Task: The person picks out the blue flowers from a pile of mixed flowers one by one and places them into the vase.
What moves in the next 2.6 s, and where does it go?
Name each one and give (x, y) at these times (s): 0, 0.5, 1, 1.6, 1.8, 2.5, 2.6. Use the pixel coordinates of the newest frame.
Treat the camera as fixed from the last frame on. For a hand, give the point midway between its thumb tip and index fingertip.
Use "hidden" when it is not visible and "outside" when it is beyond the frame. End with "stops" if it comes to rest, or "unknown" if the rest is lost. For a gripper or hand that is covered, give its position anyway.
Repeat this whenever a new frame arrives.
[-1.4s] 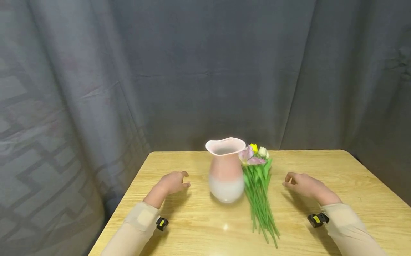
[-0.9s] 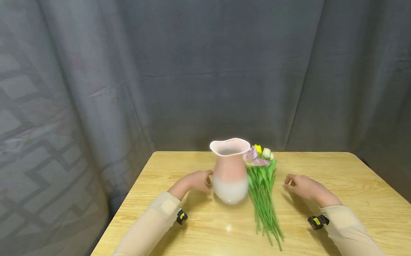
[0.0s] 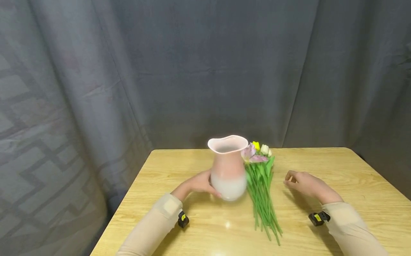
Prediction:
pink and white vase: (228, 169) (214, 170) (206, 171) stops
left hand: (226, 185) (212, 188) (204, 191) stops
right hand: (290, 184) (291, 185) (291, 184) (291, 184) (291, 183) (269, 173) (263, 175)

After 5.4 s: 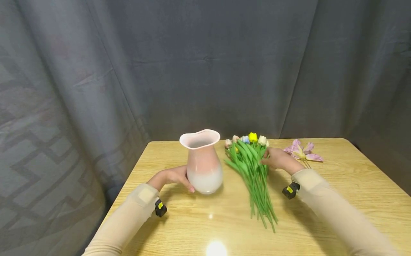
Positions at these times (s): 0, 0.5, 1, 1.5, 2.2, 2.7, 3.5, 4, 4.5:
bright yellow tulip: (257, 154) (257, 154) (277, 127) (308, 127) hidden hidden (315, 161) stops
right hand: (268, 161) (264, 169) (284, 137) (316, 129) unknown

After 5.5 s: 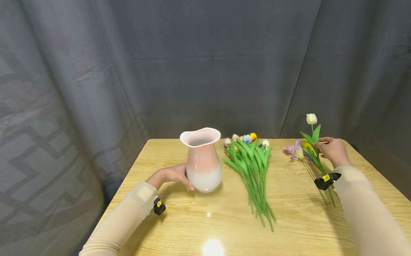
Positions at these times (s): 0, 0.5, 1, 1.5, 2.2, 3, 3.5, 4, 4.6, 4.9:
white tulip: (317, 146) (317, 148) (318, 151) (320, 157) stops
pale pink tulip: (243, 152) (243, 152) (243, 152) (243, 152) (243, 152) (245, 150) (265, 122) (304, 118) (307, 154) (305, 157)

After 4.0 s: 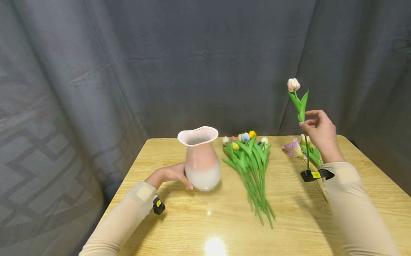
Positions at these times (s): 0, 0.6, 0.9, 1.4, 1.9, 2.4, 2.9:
pale pink tulip: (302, 115) (306, 151) (304, 154) stops
right hand: (308, 119) (314, 155) (316, 163) (314, 158) (275, 148) (256, 160) (254, 161)

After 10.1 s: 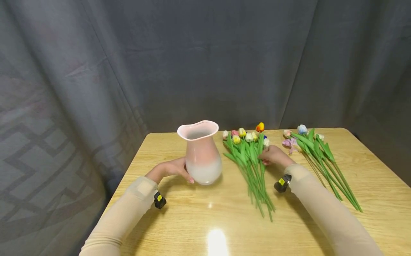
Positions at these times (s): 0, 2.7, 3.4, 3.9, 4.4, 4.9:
orange-red tulip: (260, 148) (321, 147) (322, 151) (322, 151) (322, 151) hidden
pale yellow tulip: (244, 156) (244, 156) (244, 156) (246, 156) (253, 145) (290, 105)
right hand: (264, 159) (335, 147) (255, 148) (249, 166) (256, 145) (294, 112)

